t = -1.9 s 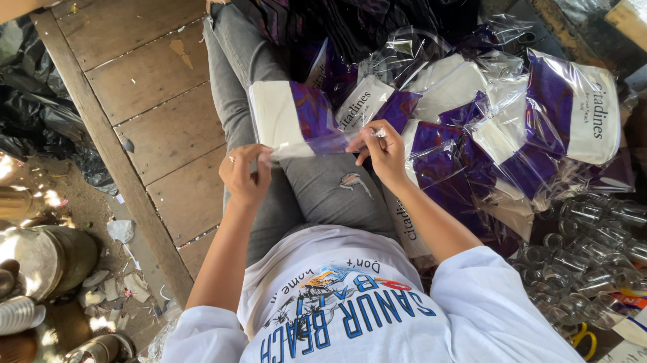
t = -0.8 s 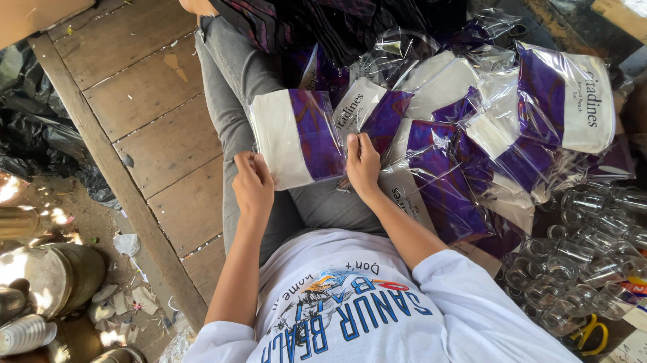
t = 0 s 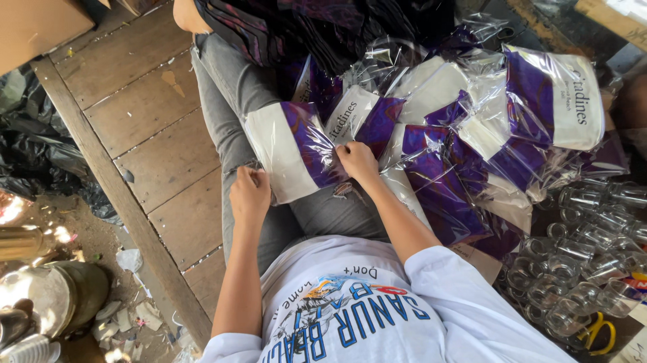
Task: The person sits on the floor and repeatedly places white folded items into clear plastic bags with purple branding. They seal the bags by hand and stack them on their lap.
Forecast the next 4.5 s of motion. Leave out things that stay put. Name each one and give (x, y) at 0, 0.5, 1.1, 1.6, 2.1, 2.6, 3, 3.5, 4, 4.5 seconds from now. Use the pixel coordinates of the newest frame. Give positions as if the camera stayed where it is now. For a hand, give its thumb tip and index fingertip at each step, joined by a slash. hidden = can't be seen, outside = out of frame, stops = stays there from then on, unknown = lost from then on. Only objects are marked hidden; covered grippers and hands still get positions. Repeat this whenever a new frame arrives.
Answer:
purple and white pouch in clear bag: (294, 150) (291, 149) (285, 153) (285, 153) (287, 153) (289, 154) (293, 158) (380, 154) outside (584, 112)
left hand: (259, 172)/(254, 176) (276, 161)/(262, 167) (268, 171)/(266, 174) (266, 171)/(266, 177) (271, 172)/(270, 176) (270, 174)/(268, 179) (262, 178)/(260, 182) (247, 173)/(257, 174) (244, 171)/(253, 170) (239, 171)/(251, 166)
right hand: (341, 147)/(344, 161) (324, 151)/(318, 137) (315, 162)/(323, 142) (310, 150)/(323, 109) (297, 182)/(317, 135) (326, 140)/(333, 168) (331, 144)/(331, 148) (430, 151)/(416, 119) outside (464, 96)/(487, 68)

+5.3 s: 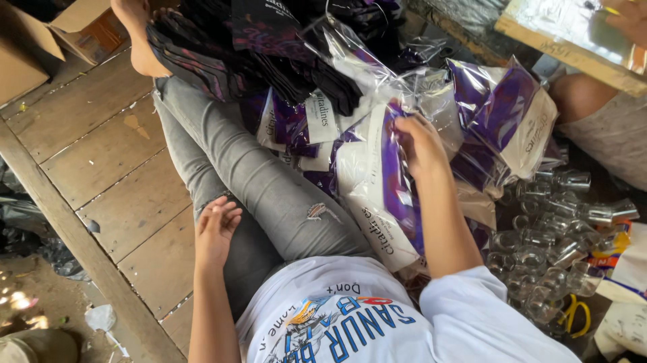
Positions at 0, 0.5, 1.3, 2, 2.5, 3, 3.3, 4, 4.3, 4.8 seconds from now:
purple and white pouch in clear bag: (377, 161) (316, 212) (290, 204) (248, 170) (250, 164) (238, 159) (241, 160) (243, 154) (241, 156) (238, 156)
left hand: (215, 208)/(223, 199) (269, 194)/(264, 188) (189, 183)/(188, 184) (251, 266)/(251, 251) (250, 211)/(244, 192) (232, 206)/(222, 194) (249, 215)/(237, 198) (249, 220)/(239, 205) (256, 234)/(251, 223) (253, 232)/(250, 218)
right hand: (396, 121)/(401, 122) (363, 195)/(343, 155) (316, 137)/(299, 141) (319, 168)/(310, 163) (293, 174)/(288, 158) (281, 172)/(286, 136) (315, 196)/(316, 173) (328, 202)/(322, 194) (277, 214)/(268, 209) (259, 239)/(262, 236)

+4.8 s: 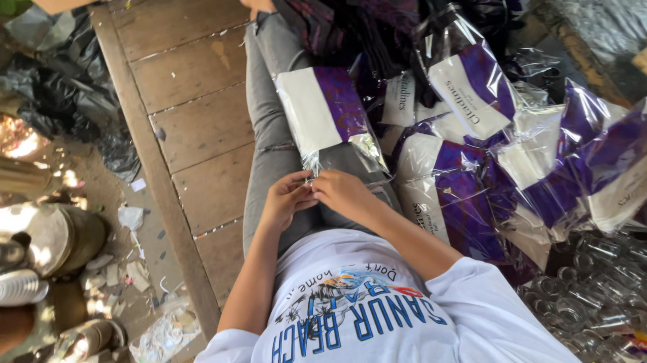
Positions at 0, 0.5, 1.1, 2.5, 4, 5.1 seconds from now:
purple and white pouch in clear bag: (322, 109) (316, 110) (316, 112) (328, 118) (337, 138) (337, 145)
left hand: (310, 187)/(310, 173) (307, 186)/(308, 175) (311, 188)/(308, 176) (289, 183)/(296, 168) (291, 162)/(292, 161) (308, 171)/(308, 172)
right hand: (315, 196)/(320, 193) (315, 199)/(317, 195) (311, 200)/(316, 202) (436, 221)/(435, 218) (393, 166)/(386, 164) (398, 168)/(392, 177)

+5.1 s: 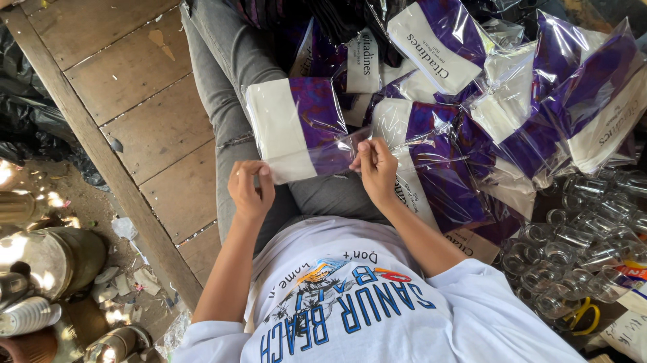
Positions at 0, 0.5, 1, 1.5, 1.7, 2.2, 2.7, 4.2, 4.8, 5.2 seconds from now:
left hand: (265, 166)/(267, 166) (257, 155)/(262, 155) (255, 162)/(257, 164) (261, 157)/(261, 162) (260, 158)/(262, 164) (275, 134)/(246, 134) (263, 129)/(260, 138) (274, 156)/(275, 164) stops
right hand: (365, 144)/(360, 154) (367, 133)/(357, 139) (356, 132)/(350, 141) (349, 128)/(353, 142) (341, 131)/(350, 141) (340, 126)/(342, 130) (335, 124)/(337, 124) (302, 166)/(295, 147) (284, 181)/(281, 146) (295, 170)/(296, 133)

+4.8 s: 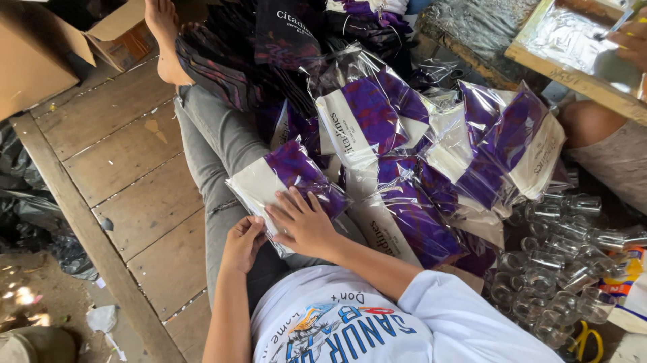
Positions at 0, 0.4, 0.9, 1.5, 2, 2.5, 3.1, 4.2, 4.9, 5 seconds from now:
purple and white pouch in clear bag: (283, 192) (279, 195) (276, 200) (270, 202) (273, 202) (281, 201) (281, 201) (286, 205) (282, 199) (289, 202)
right hand: (271, 238)/(266, 206) (281, 227)/(279, 194) (269, 219)/(267, 180) (240, 208)/(237, 175) (251, 221)/(247, 183) (257, 216)/(253, 184) (257, 216)/(254, 183) (266, 213)/(258, 183) (259, 212)/(247, 190) (268, 203)/(257, 189)

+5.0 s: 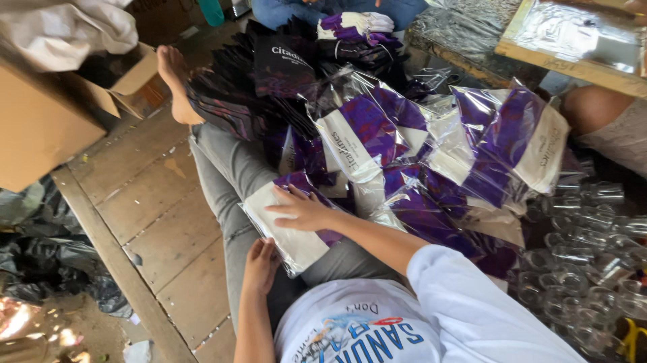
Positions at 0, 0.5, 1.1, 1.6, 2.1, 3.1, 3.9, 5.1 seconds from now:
purple and white pouch in clear bag: (291, 220) (290, 219) (499, 119) (510, 122) (484, 119) stops
purple and white pouch in clear bag: (357, 133) (357, 133) (357, 133) (357, 133) (357, 133) (314, 193) (297, 194) (269, 207)
left hand: (273, 239)/(276, 241) (266, 239)/(266, 245) (265, 234)/(275, 231) (264, 234)/(274, 230) (260, 234)/(271, 230) (265, 202)/(252, 186) (251, 219)/(237, 221) (241, 261)/(246, 247)
right hand: (276, 224)/(265, 211) (306, 201)/(310, 179) (532, 134)/(537, 139) (462, 131)/(476, 130) (410, 110)/(417, 97) (353, 192)/(344, 176) (345, 169)/(350, 177) (323, 184)/(307, 192)

